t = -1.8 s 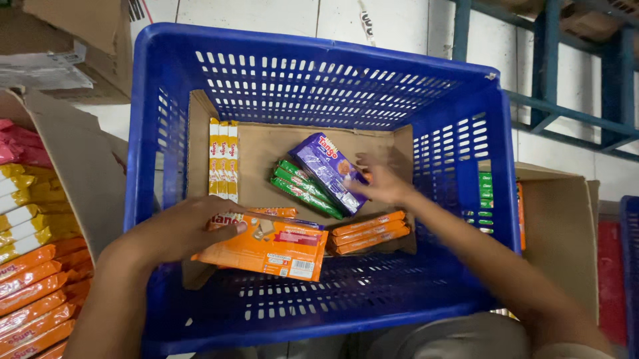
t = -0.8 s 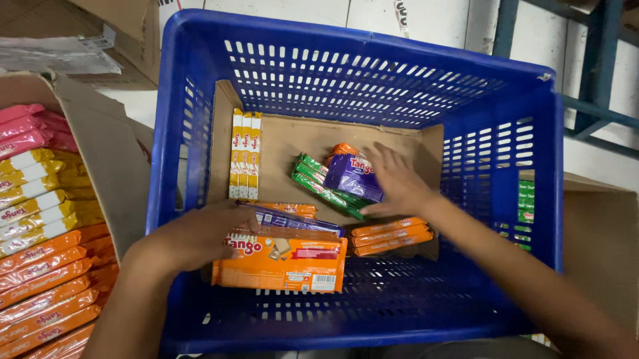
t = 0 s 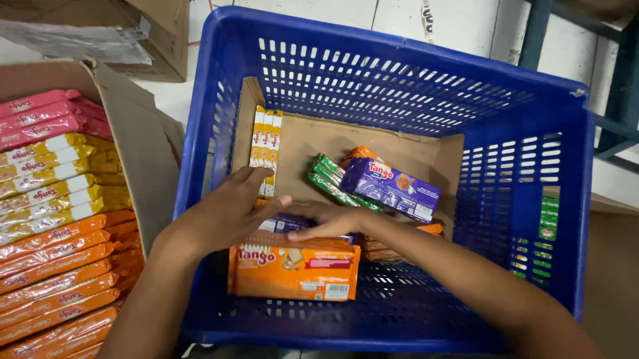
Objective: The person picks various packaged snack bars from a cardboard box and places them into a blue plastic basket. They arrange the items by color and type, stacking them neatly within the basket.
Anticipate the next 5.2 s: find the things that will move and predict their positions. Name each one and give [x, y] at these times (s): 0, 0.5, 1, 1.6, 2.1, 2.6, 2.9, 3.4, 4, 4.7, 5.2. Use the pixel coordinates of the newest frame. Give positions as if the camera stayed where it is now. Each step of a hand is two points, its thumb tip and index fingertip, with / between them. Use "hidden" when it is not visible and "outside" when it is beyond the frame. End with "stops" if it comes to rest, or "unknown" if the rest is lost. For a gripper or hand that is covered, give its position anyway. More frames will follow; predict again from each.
green wafer pack bundle: [337, 185] [337, 185] [337, 185] [337, 185] [326, 182] [324, 165] [317, 158] [292, 153] stops
purple wafer pack bundle: [390, 188] [390, 188] [378, 188] [375, 174] [383, 169] [383, 169] [383, 169] [383, 169] [382, 174] [359, 165] [341, 171]
left hand: [285, 202]/[276, 178] [286, 201]/[275, 186] [280, 211]/[277, 193] [280, 203]/[270, 185] stops
right hand: [292, 238]/[280, 215] [284, 226]/[274, 221] [347, 209]/[350, 145] [364, 192]/[368, 133] [317, 195]/[309, 157] [309, 160]/[324, 120] [309, 181]/[323, 126] [280, 165]/[306, 144] [355, 148]/[377, 130] [376, 191]/[385, 156] [346, 190]/[367, 173]

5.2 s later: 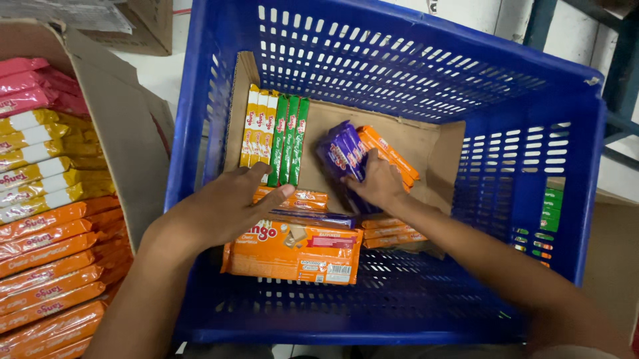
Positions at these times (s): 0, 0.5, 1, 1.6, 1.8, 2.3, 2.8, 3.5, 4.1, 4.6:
purple wafer pack bundle: [347, 162] [332, 140] [324, 142] [321, 146] stops
orange wafer pack bundle: [389, 157] [389, 157] [389, 157] [389, 157] [389, 157] [380, 153] [363, 158] [367, 163] [354, 147] [348, 151]
left hand: [290, 189]/[273, 177] [287, 189]/[271, 176] [242, 124]/[257, 113] [234, 143]/[195, 68] [240, 142]/[196, 68] [247, 143]/[197, 68] [250, 143]/[197, 66] [254, 144]/[202, 67] stops
right hand: [347, 179]/[369, 161] [320, 142]/[351, 123] [307, 151]/[348, 117] [319, 164]/[332, 126] [317, 172]/[337, 133] [373, 174]/[396, 154] [355, 183]/[374, 163] [363, 182]/[390, 168] [368, 134]/[371, 145] [351, 159]/[358, 153]

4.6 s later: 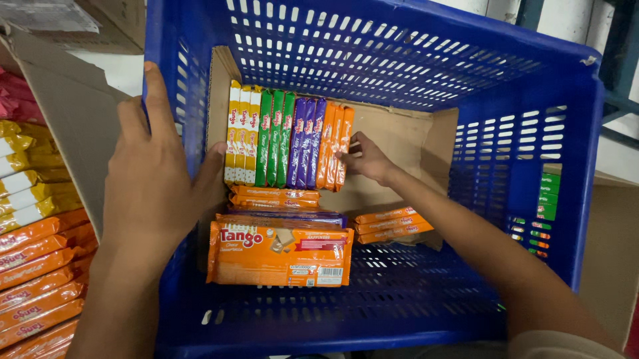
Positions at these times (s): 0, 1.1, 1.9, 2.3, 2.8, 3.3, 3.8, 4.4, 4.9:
orange wafer pack bundle: [392, 224] [385, 208] [388, 157] [383, 159] [378, 144] [367, 146] [366, 151] [360, 157] [360, 157]
orange wafer pack bundle: [280, 252] [280, 252] [280, 252] [280, 252] [280, 252] [280, 252] [280, 252] [278, 255] [273, 265]
right hand: [337, 154]/[345, 147] [401, 229]/[393, 205] [388, 136]/[401, 140] [403, 156]/[379, 142] [382, 168]/[403, 133] [355, 145]/[370, 147] [357, 161]/[373, 153] [302, 291]/[299, 224] [308, 290]/[304, 235]

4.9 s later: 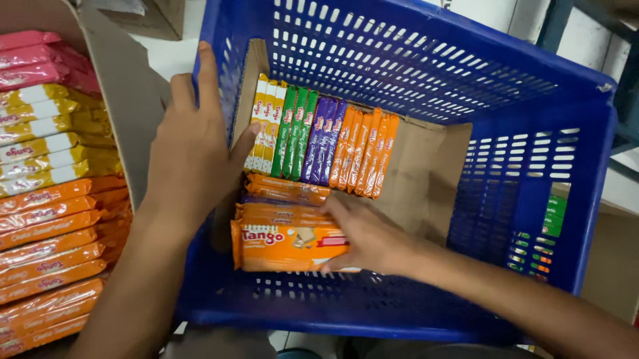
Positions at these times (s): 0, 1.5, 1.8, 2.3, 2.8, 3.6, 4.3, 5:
orange wafer pack bundle: [297, 239] [374, 233] [379, 235] [390, 234] stops
purple wafer pack bundle: [270, 200] [270, 200] [270, 200] [270, 200] [295, 230] [357, 196] [400, 210] [385, 213]
left hand: [259, 125]/[203, 46] [265, 126]/[215, 45] [264, 126]/[218, 46] [262, 126]/[216, 46] [261, 125]/[211, 45] [261, 126]/[209, 46] [260, 129]/[207, 44] [263, 126]/[211, 47]
right hand: [321, 272]/[323, 220] [396, 252]/[383, 223] [393, 255]/[376, 226] [383, 209]/[377, 205] [324, 260]/[328, 214] [396, 223]/[381, 176] [426, 223]/[416, 193] [400, 216]/[398, 203]

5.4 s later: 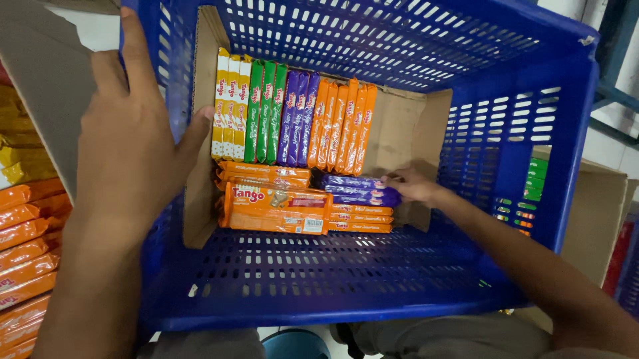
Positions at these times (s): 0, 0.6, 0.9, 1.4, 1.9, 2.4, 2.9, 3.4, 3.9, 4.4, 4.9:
orange wafer pack bundle: [276, 207] [276, 207] [269, 211] [305, 174] [405, 131] [384, 130] stops
left hand: [212, 110]/[126, 10] [209, 109]/[122, 12] [209, 109]/[119, 10] [208, 108]/[119, 10] [210, 107]/[123, 12] [210, 110]/[125, 13] [204, 116]/[112, 7] outside outside outside unknown
right hand: [380, 179]/[382, 181] [316, 201]/[317, 170] [295, 235]/[300, 200] [328, 200]/[331, 163] [393, 146]/[412, 146] [369, 143]/[378, 137] [370, 149]/[370, 136] [396, 148]/[398, 149] [385, 165]/[391, 147] [390, 157]/[396, 143] [397, 129]/[402, 125]

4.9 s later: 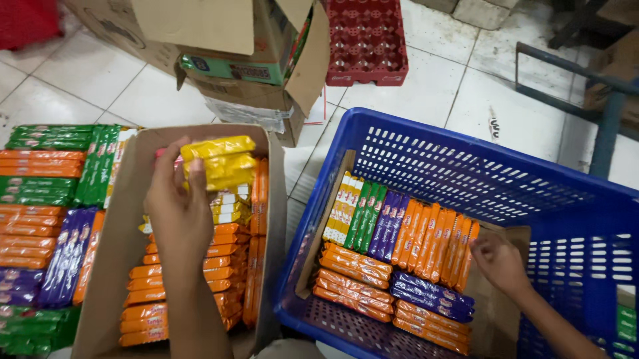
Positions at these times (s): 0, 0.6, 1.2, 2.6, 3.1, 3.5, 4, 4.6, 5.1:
yellow wafer pack bundle: [218, 163] [468, 227] [466, 233] [518, 264] [491, 251] [489, 255] [482, 262] stops
pink wafer pack bundle: [168, 156] [168, 156] [168, 156] [168, 156] [168, 156] [168, 156] [168, 156] [199, 158] [224, 154]
left hand: [192, 160]/[190, 141] [439, 287]/[470, 264] [425, 272]/[404, 212] [382, 259]/[377, 219] [381, 258]/[375, 221] [381, 254]/[377, 218] [229, 183]/[217, 172] [228, 181]/[219, 147] [238, 201]/[223, 176]
right hand: [471, 244]/[476, 243] [469, 224]/[444, 223] [486, 241]/[459, 225] [496, 265]/[540, 247] [474, 249]/[500, 249] [473, 254]/[496, 253] [507, 260]/[507, 251] [504, 247]/[508, 259] [553, 239]/[542, 243]

